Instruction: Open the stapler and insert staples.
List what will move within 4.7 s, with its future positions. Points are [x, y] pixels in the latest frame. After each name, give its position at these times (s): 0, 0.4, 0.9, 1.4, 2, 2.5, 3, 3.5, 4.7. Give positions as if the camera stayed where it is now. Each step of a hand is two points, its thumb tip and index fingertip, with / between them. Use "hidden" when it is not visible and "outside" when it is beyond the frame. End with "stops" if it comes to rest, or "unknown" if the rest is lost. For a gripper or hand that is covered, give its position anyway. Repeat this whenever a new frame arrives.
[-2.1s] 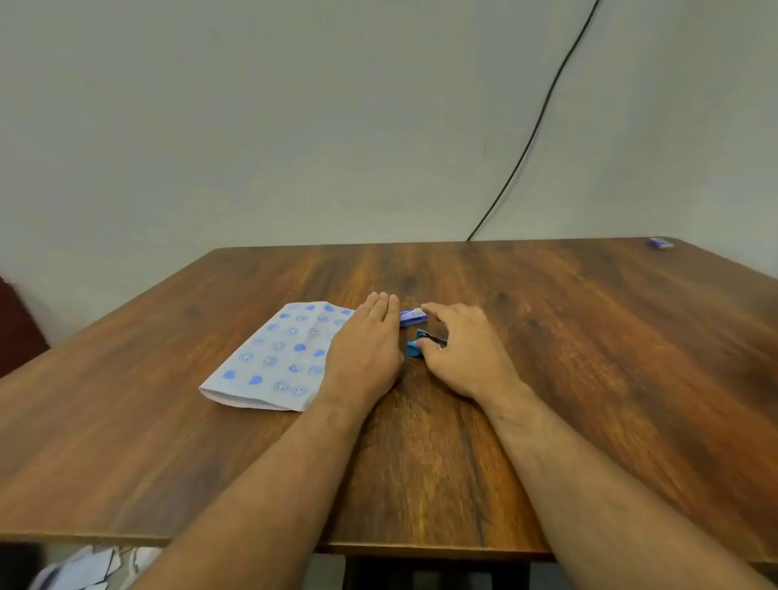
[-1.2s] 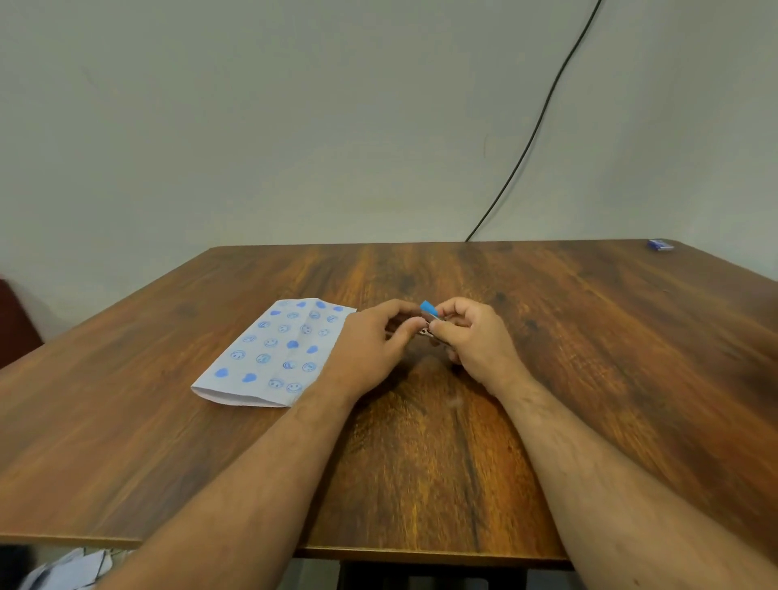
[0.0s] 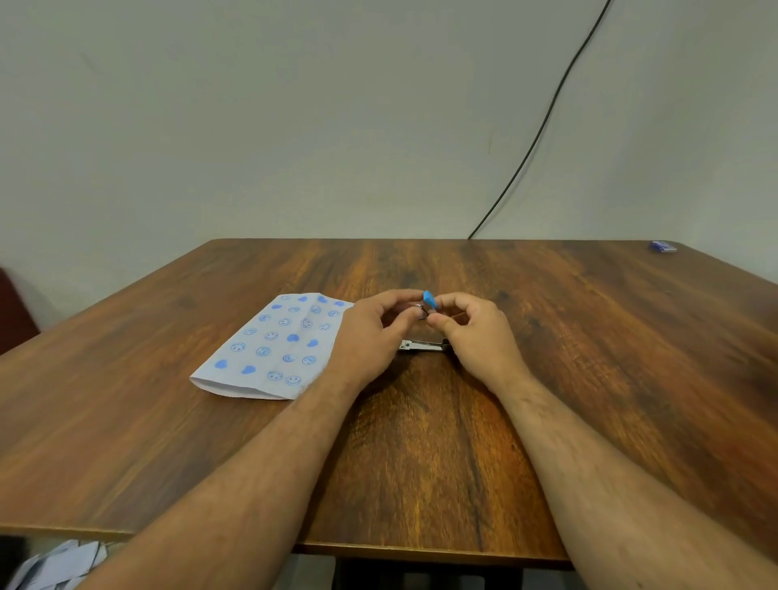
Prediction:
small blue and metal stapler: [429, 326] [426, 328] [419, 326] [441, 337] [447, 333] [448, 335] [428, 333] [425, 331] [430, 326]
left hand: [415, 308]/[423, 290] [417, 314]/[422, 306] [412, 322]/[418, 319] [402, 323]/[411, 321] [403, 318]/[405, 313] [398, 327]/[404, 324] [404, 331]/[404, 322] [415, 331]/[419, 318] [408, 319]/[402, 313]
right hand: [430, 312]/[426, 302] [427, 320]/[422, 306] [418, 328]/[414, 309] [445, 301]/[451, 277] [482, 311]/[498, 290] [480, 330]/[471, 317] [445, 321]/[433, 316] [418, 316]/[427, 325] [456, 326]/[436, 323]

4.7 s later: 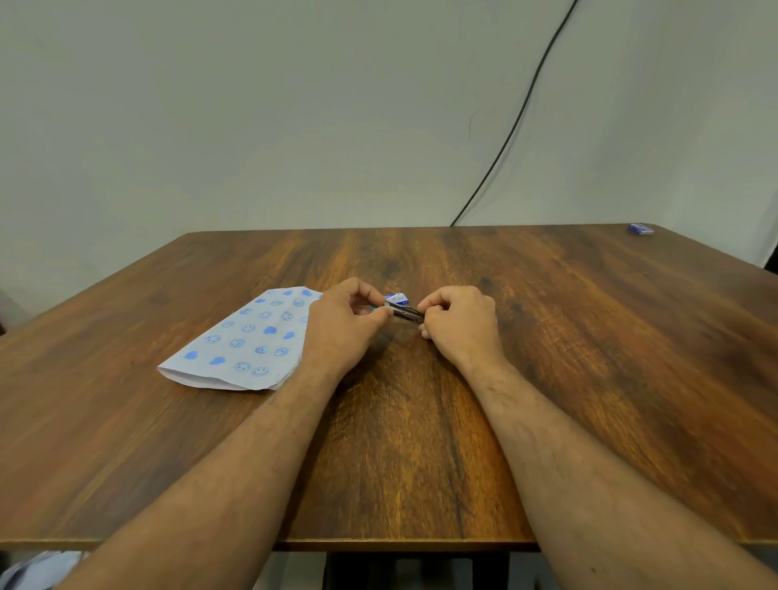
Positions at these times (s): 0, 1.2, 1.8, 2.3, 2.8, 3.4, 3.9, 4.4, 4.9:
left hand: [388, 307]/[381, 302] [374, 303]/[365, 280] [370, 299]/[366, 280] [370, 299]/[365, 278] [366, 301]/[368, 279] [364, 304]/[381, 291] [377, 315]/[379, 295] [373, 317]/[383, 289] [371, 310]/[387, 300]
right hand: [437, 313]/[417, 310] [425, 319]/[389, 300] [428, 319]/[388, 299] [424, 319]/[382, 290] [421, 327]/[389, 305] [425, 321]/[393, 309] [426, 312]/[413, 309] [422, 312]/[412, 291] [420, 303]/[412, 299]

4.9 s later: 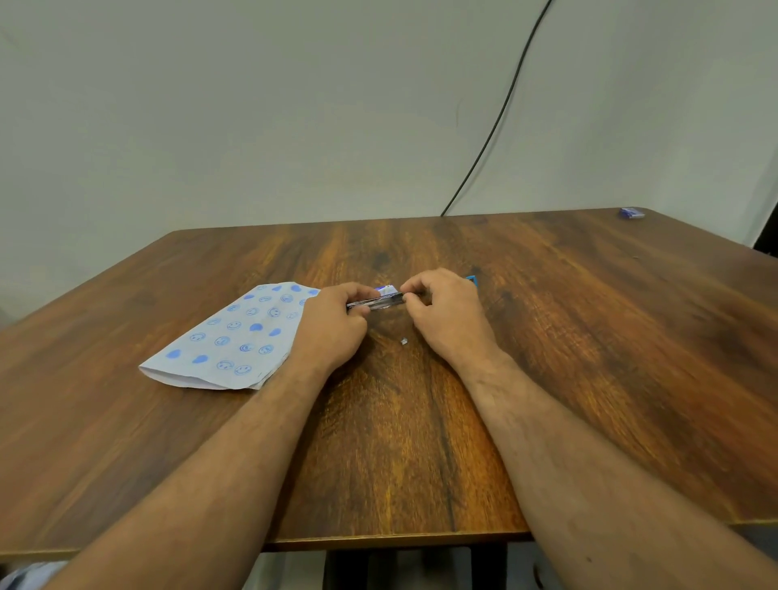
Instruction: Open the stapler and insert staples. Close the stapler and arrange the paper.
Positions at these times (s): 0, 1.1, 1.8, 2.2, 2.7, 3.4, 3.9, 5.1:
small blue and metal stapler: [389, 299] [410, 339] stops
small blue staple box: [387, 291] [387, 291] [387, 291] [382, 297] [363, 289] [404, 311] [389, 314] [389, 314]
left hand: [361, 302]/[376, 291] [374, 306]/[380, 279] [377, 302]/[375, 293] [382, 301]/[386, 300] [366, 305]/[369, 298] [383, 312]/[401, 298] [366, 323]/[394, 306] [397, 325]/[384, 292]
right hand: [410, 293]/[402, 290] [418, 306]/[407, 298] [405, 340]/[396, 343] [407, 319]/[403, 321] [410, 315]/[403, 311] [442, 295]/[421, 294] [420, 296]/[408, 313] [411, 294]/[408, 317]

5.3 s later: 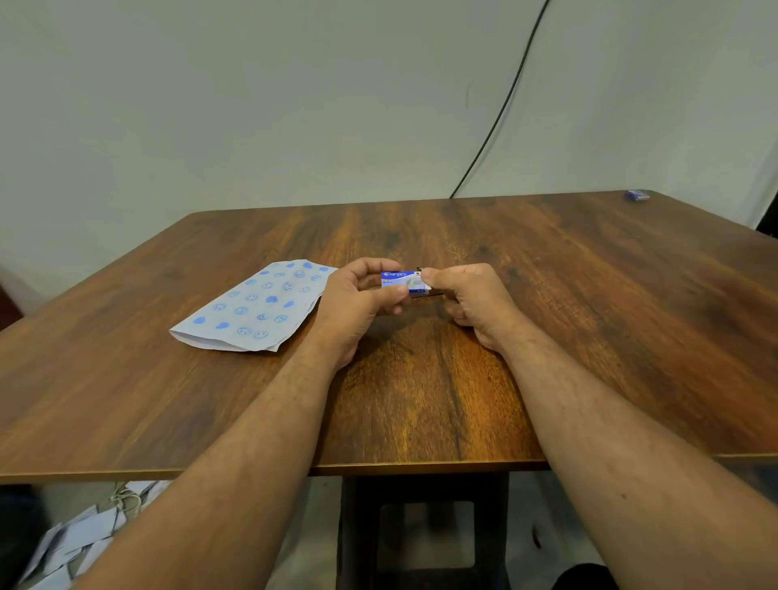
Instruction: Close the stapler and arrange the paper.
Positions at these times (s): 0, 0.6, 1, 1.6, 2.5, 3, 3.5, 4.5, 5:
small blue staple box: [405, 282] [394, 279] [391, 274] [388, 266] [387, 274] [384, 270] [375, 273] [384, 275] [384, 279]
left hand: [405, 292]/[399, 271] [393, 286]/[392, 264] [380, 274]/[367, 263] [397, 275]/[375, 257] [386, 278]/[375, 270] [401, 270]/[377, 265] [379, 266]/[365, 268] [386, 265]/[381, 269] [386, 273]/[386, 275]
right hand: [423, 270]/[418, 288] [421, 275]/[418, 293] [422, 274]/[421, 289] [433, 276]/[420, 282] [424, 266]/[418, 265] [412, 278]/[408, 275] [404, 285]/[400, 284] [405, 284]/[397, 268] [401, 293]/[394, 289]

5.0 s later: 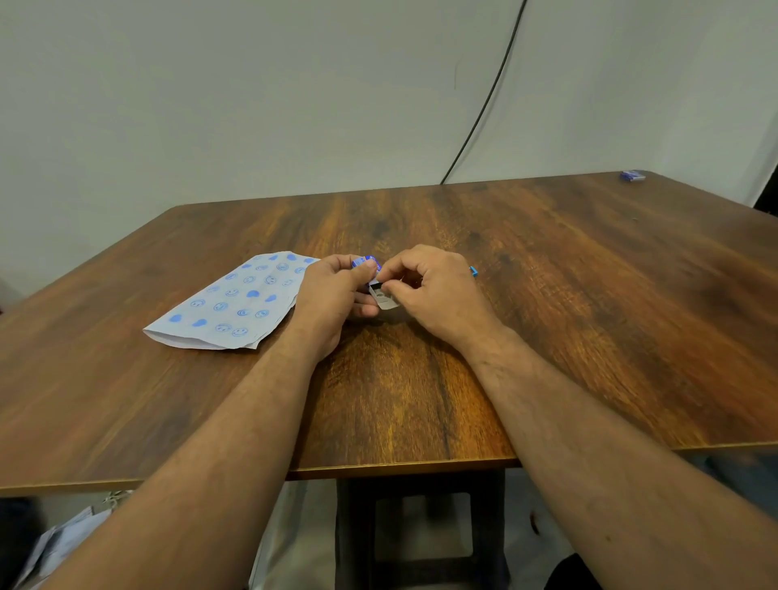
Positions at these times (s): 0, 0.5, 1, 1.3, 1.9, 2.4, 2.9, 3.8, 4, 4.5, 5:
small blue staple box: [370, 269] [371, 268] [374, 271] [373, 270] [369, 268] [350, 253] [353, 254] [357, 255] stops
left hand: [371, 262]/[372, 264] [371, 263]/[372, 267] [378, 265]/[377, 268] [381, 267]/[377, 268] [370, 260]/[372, 263] [355, 255]/[349, 248] [364, 261]/[348, 239] [379, 282]/[353, 238] [384, 283]/[358, 236] [381, 287]/[361, 237] [380, 268]/[363, 245]
right hand: [387, 283]/[380, 279] [395, 286]/[376, 288] [382, 287]/[379, 291] [384, 289]/[381, 294] [391, 265]/[386, 266] [403, 256]/[395, 253] [389, 268]/[381, 263] [388, 265]/[381, 262] [385, 266]/[379, 262] [385, 269]/[377, 264] [398, 249]/[392, 247]

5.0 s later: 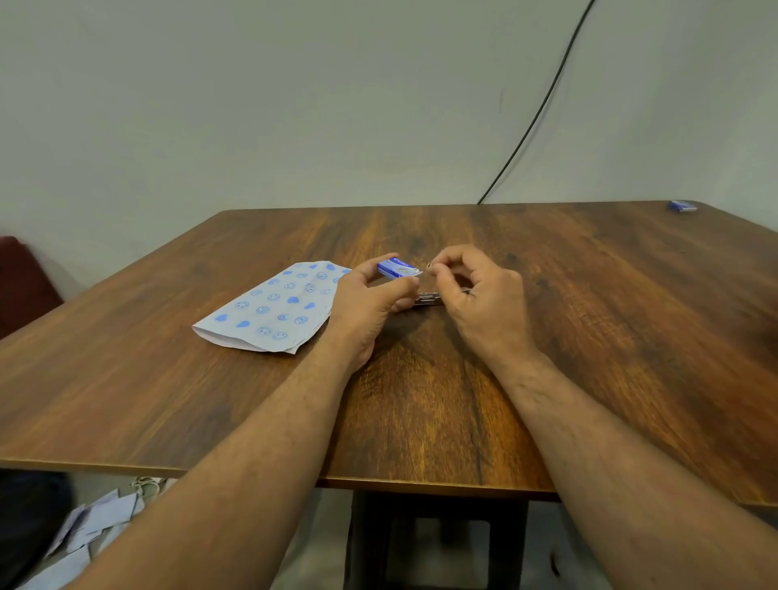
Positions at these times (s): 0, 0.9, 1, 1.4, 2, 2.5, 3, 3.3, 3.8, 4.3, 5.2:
small blue staple box: [399, 269] [388, 271] [380, 272] [375, 271] [392, 273] [408, 287] stops
short strip of staples: [427, 271] [443, 290] [444, 289] [435, 297] [429, 291] [439, 283] [429, 285] [420, 272] [409, 268] [410, 272] [418, 288]
left hand: [418, 284]/[402, 261] [416, 284]/[379, 257] [409, 278]/[371, 260] [403, 278]/[364, 254] [382, 269]/[369, 255] [386, 269]/[391, 251] [422, 283]/[432, 275] [410, 273]/[417, 267] [403, 270]/[415, 268] [403, 270]/[419, 273] [408, 301]/[412, 279]
right hand: [439, 268]/[433, 265] [450, 294]/[446, 290] [453, 295]/[447, 288] [450, 298]/[433, 294] [436, 291]/[428, 288] [446, 285]/[438, 272] [438, 288]/[428, 275] [426, 273]/[414, 262] [414, 267]/[409, 260] [416, 270]/[408, 261] [420, 284]/[420, 279]

